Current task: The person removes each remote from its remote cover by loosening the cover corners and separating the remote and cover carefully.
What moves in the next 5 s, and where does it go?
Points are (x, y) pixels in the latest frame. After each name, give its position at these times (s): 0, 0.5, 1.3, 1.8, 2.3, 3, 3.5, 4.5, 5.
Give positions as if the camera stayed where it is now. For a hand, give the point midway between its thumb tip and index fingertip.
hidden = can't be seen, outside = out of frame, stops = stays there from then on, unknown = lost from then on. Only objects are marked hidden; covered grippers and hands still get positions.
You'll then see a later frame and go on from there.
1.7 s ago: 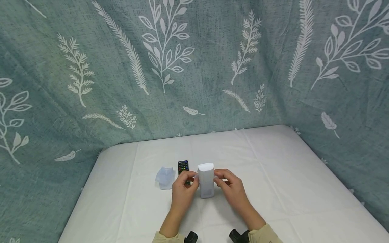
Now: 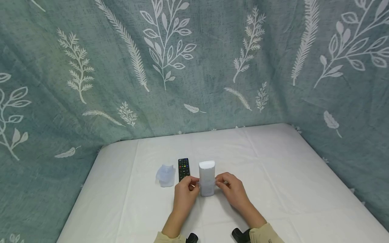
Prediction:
white remote control: (207, 178) (208, 180) (207, 177) (207, 177) (207, 178) (210, 178) (213, 178) (216, 174) (215, 175)
translucent silicone remote cover: (207, 187) (208, 189) (207, 190) (207, 190) (207, 191) (208, 191) (208, 190) (203, 182) (196, 179)
left hand: (203, 181) (203, 184) (204, 186) (205, 187) (205, 188) (206, 188) (210, 188) (208, 184) (200, 182)
right hand: (220, 181) (220, 184) (220, 186) (221, 187) (220, 187) (220, 188) (221, 188) (218, 177) (230, 167)

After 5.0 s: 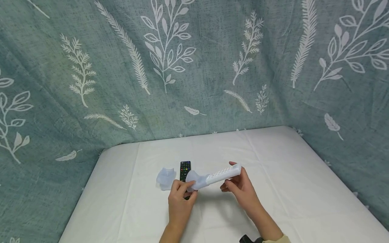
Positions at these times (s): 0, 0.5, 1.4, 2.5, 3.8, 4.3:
left hand: (200, 184) (197, 183) (191, 182) (197, 172) (193, 174) (191, 172)
right hand: (230, 169) (235, 168) (238, 171) stops

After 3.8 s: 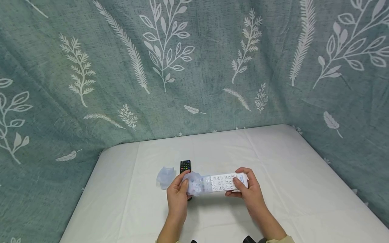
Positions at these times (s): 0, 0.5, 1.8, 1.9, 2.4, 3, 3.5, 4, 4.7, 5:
translucent silicone remote cover: (196, 184) (195, 182) (192, 181) (192, 180) (189, 181) (187, 181) (185, 181) stops
left hand: (193, 172) (191, 171) (185, 172) (185, 172) (181, 172) (180, 173) (179, 172) stops

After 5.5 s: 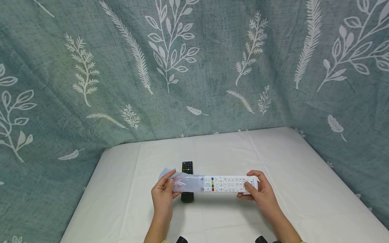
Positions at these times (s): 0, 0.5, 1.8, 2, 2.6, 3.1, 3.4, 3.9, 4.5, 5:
white remote control: (229, 184) (228, 184) (239, 179) (241, 178) (243, 177) (244, 175) (243, 175) (242, 174) (238, 176) (235, 176)
translucent silicone remote cover: (185, 183) (185, 182) (182, 180) (184, 179) (192, 178) (206, 179) (209, 180) (210, 175) stops
left hand: (179, 173) (178, 173) (175, 169) (178, 168) (188, 166) (205, 166) (209, 166) (211, 162) (215, 167) (215, 171)
right hand: (248, 176) (247, 176) (257, 173) (258, 173) (261, 174) (260, 176) (259, 177) (258, 178) (253, 182) (248, 185)

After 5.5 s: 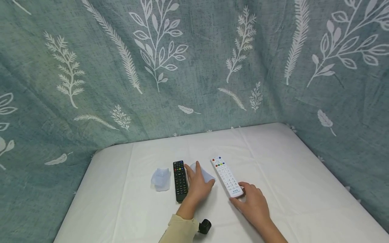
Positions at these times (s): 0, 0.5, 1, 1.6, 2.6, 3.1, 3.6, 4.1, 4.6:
right hand: (238, 189) (237, 177) (230, 176) stops

